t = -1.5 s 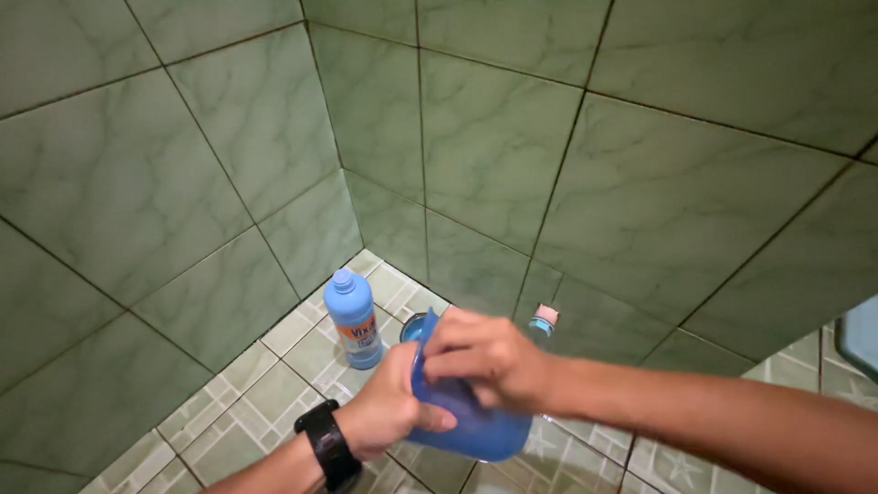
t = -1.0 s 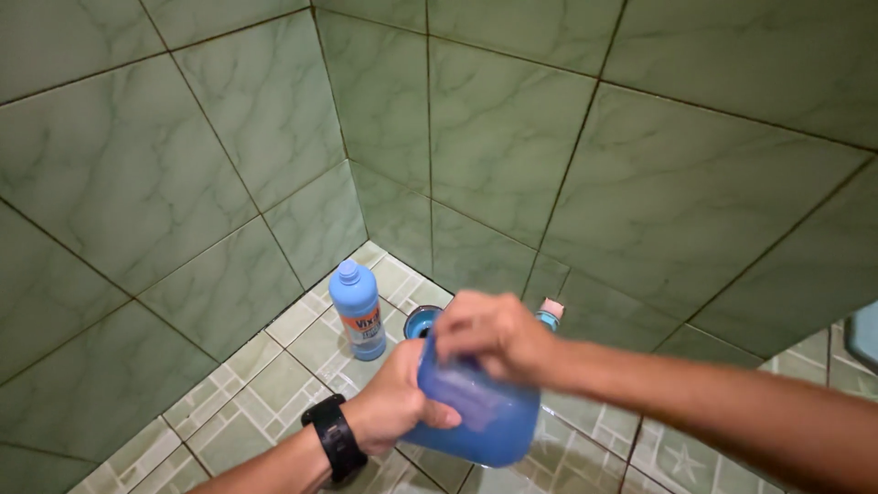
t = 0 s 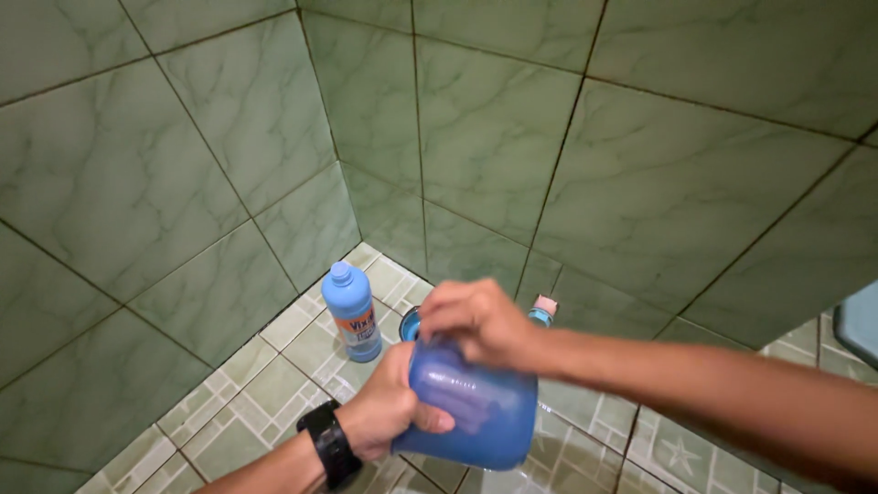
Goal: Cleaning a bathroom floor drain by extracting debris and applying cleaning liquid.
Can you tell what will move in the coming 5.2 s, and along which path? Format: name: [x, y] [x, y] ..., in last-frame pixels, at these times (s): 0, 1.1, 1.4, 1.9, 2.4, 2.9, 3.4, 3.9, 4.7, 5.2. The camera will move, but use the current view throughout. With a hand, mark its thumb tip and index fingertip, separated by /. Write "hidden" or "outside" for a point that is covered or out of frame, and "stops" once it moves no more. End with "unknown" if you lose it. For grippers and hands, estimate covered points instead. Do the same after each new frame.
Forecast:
blue plastic water dipper: [472, 409] [470, 410] [466, 411] [462, 408] [466, 422] [461, 411] [453, 401] [428, 380] [308, 404] [300, 392]
blue Vixal cleaner bottle: [353, 313] [353, 313] [353, 313] [353, 313] [353, 313] [353, 313] [353, 313] [353, 313] [329, 316] [299, 278]
dark green scouring pad: hidden hidden hidden hidden hidden hidden hidden [534, 369] [479, 461] [479, 461]
left hand: [447, 426]/[466, 376] [441, 425]/[457, 375] [443, 421]/[459, 373] [438, 425]/[459, 380] [436, 425]/[452, 372] [435, 421]/[448, 379] [428, 420]/[445, 380] [391, 429]/[415, 377] [259, 439]/[280, 394] [273, 416]/[286, 370]
right hand: [452, 341]/[428, 338] [448, 348]/[428, 346] [451, 377]/[433, 360] [458, 335]/[433, 335] [446, 372]/[425, 378] [457, 355]/[433, 365] [450, 345]/[440, 344] [520, 355]/[510, 352] [331, 338]/[341, 289] [330, 288]/[299, 265]

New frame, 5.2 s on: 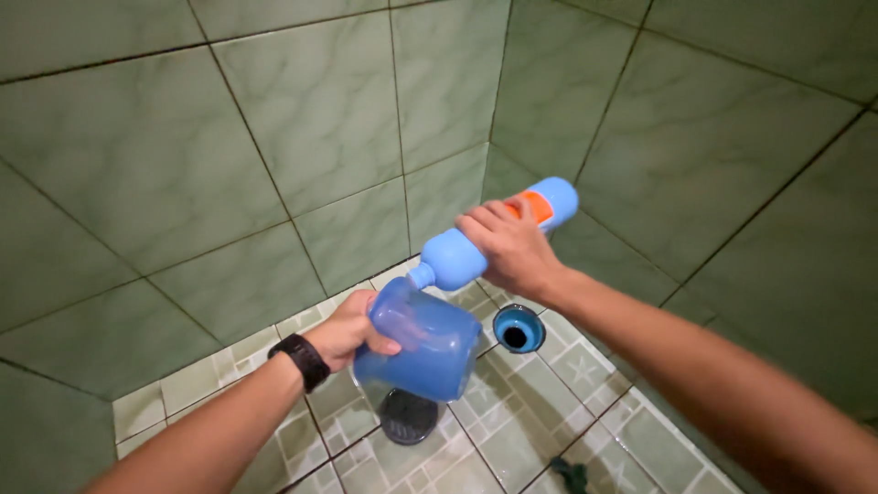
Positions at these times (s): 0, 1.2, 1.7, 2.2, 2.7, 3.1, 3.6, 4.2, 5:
blue plastic water dipper: [421, 342] [439, 334] [444, 365] [494, 405] [507, 424] [525, 410] [518, 393] [548, 410] [540, 443]
blue Vixal cleaner bottle: [498, 233] [531, 202] [487, 251] [454, 277] [467, 276] stops
dark green scouring pad: [569, 475] [569, 475] [569, 475] [569, 475] [569, 475] outside [637, 480] [608, 359] hidden
left hand: [394, 353]/[414, 317] [419, 344]/[435, 312] [412, 369]/[437, 337] [457, 403]/[486, 372] [466, 434]/[496, 403] [489, 435]/[504, 419] [486, 465]/[499, 451] [529, 428]/[546, 383] [520, 411]/[529, 371]
right hand: [476, 256]/[460, 225] [500, 227]/[478, 211] [471, 266]/[478, 228] [438, 293]/[451, 264] [517, 327]/[529, 323] outside/[547, 450] [627, 493]/[619, 480] [582, 363]/[568, 349] [539, 369]/[528, 359]

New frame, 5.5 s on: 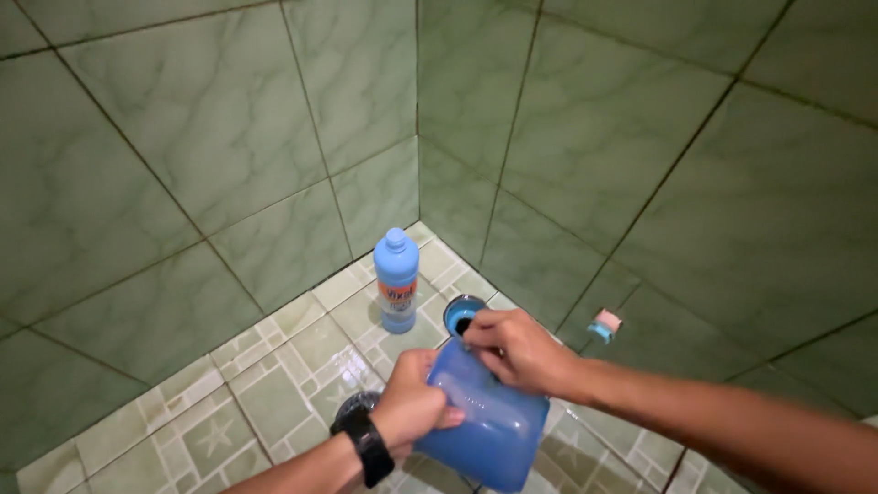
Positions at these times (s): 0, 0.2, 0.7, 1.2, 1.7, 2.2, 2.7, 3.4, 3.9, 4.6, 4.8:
blue plastic water dipper: [483, 419] [483, 419] [483, 415] [480, 422] [485, 396] [484, 412] [485, 420] [479, 413] [481, 397] stops
dark green scouring pad: hidden hidden hidden [504, 417] [495, 410] [486, 404] [477, 397] hidden hidden [490, 345] [501, 347]
left hand: [459, 406]/[466, 373] [454, 402]/[464, 378] [455, 391]/[464, 364] [462, 380]/[452, 339] [458, 382]/[466, 350] [452, 377]/[458, 345] [452, 367]/[466, 349] [445, 371]/[458, 341] [453, 381]/[465, 355] stops
right hand: [487, 375]/[463, 363] [477, 381]/[457, 370] [478, 357]/[466, 347] [476, 377]/[455, 367] [487, 357]/[465, 347] [465, 344]/[457, 332] [455, 356]/[428, 345] [441, 362]/[426, 347] [453, 334]/[446, 323] [461, 330]/[448, 319] [462, 328]/[454, 318]

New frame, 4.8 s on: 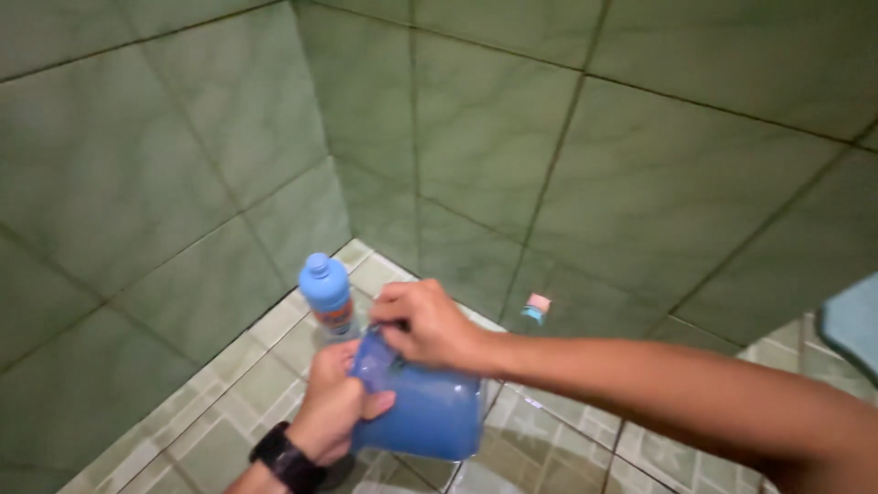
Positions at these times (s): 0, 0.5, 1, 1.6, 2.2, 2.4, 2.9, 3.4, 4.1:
blue plastic water dipper: [420, 403] [422, 418] [424, 416] [400, 380] [414, 368] [417, 379] [413, 377] stops
dark green scouring pad: [397, 351] hidden hidden [458, 415] [482, 352] [485, 353] [486, 361] [490, 382] [482, 360]
left hand: [387, 395]/[397, 361] [383, 403]/[400, 360] [395, 399]/[405, 348] [371, 390]/[376, 347] [379, 350]/[391, 348] [396, 359]/[410, 351] [400, 357]/[402, 357] [388, 354]/[391, 353] [393, 358]/[395, 362]
right hand: [388, 338]/[378, 330] [397, 344]/[379, 331] [404, 374]/[373, 364] [480, 384]/[447, 381] [474, 326]/[468, 320] [473, 326]/[464, 318] [467, 333]/[458, 328] [468, 348]/[463, 338] [463, 339]/[456, 332]

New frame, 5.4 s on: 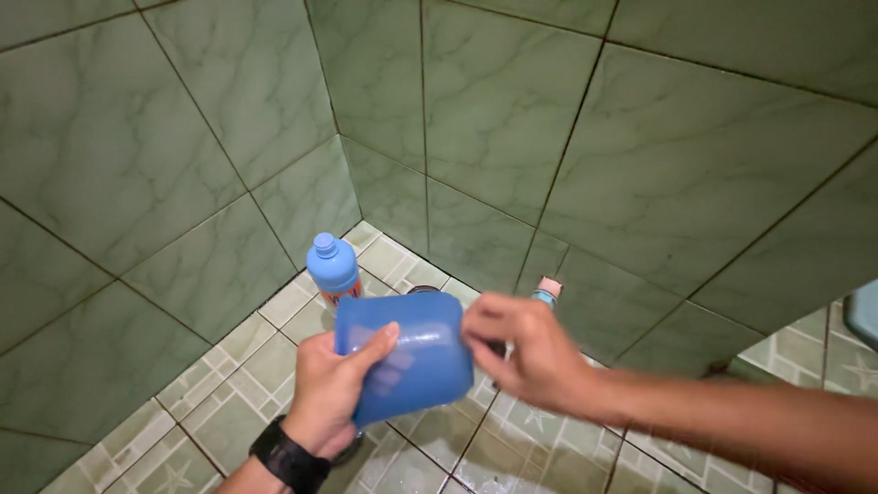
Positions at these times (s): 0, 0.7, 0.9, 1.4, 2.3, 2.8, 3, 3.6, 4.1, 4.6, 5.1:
blue plastic water dipper: [406, 354] [407, 350] [417, 366] [417, 361] [418, 363] [413, 350] [417, 347] [429, 364] [465, 390] [464, 392] [450, 375]
dark green scouring pad: [495, 351] [487, 326] [494, 337] [496, 342] [504, 362] [505, 373] [510, 322] [513, 359] hidden hidden hidden
left hand: [392, 333]/[394, 338] [390, 329]/[393, 336] [402, 343]/[405, 345] [397, 335]/[404, 341] [402, 337]/[404, 339] [395, 330]/[399, 335] [394, 337]/[400, 341] [411, 398]/[423, 345] [435, 431]/[445, 386] [434, 419]/[445, 377] [421, 411]/[433, 375]
right hand: [467, 339]/[463, 331] [468, 318]/[468, 316] [472, 315]/[471, 312] [477, 319]/[474, 314] [481, 328]/[479, 324] [490, 335]/[486, 329] [493, 301]/[487, 299] [492, 340]/[486, 336] [464, 338]/[451, 333] [442, 348]/[421, 339] [461, 349]/[432, 346]

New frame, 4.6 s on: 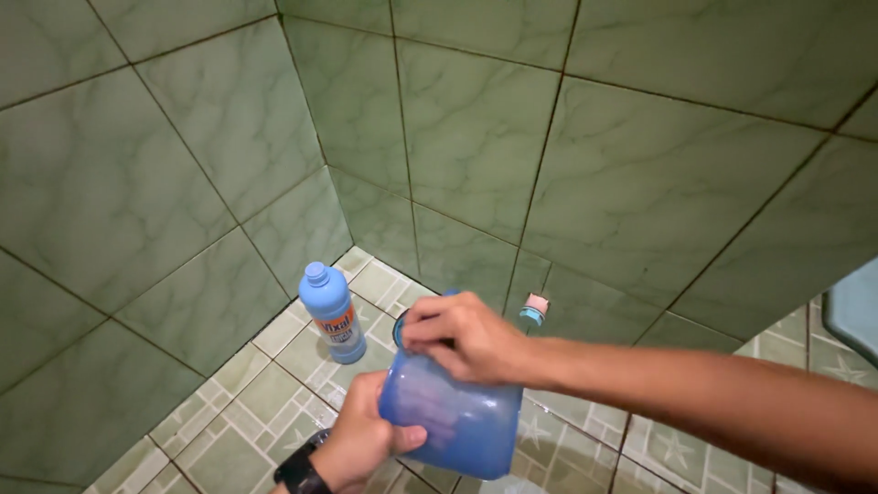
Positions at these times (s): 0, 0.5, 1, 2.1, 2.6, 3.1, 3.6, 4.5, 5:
blue plastic water dipper: [453, 410] [438, 394] [454, 438] [461, 427] [427, 423] [443, 436] [451, 436] [450, 443] [451, 446]
dark green scouring pad: hidden hidden hidden [458, 360] [491, 394] [475, 332] [466, 334] [469, 370] hidden
left hand: [424, 438]/[433, 395] [411, 431]/[422, 394] [426, 453]/[435, 417] [411, 437]/[432, 413] [370, 415]/[390, 398] [377, 430]/[399, 413] [388, 424]/[412, 409] [386, 437]/[413, 415] [394, 435]/[417, 420]
right hand: [426, 368]/[406, 360] [446, 368]/[417, 366] [425, 381]/[412, 377] [438, 371]/[427, 367] [456, 401]/[449, 397] [462, 326]/[453, 311] [471, 346]/[452, 338] [468, 353]/[457, 340] [473, 355]/[454, 341]

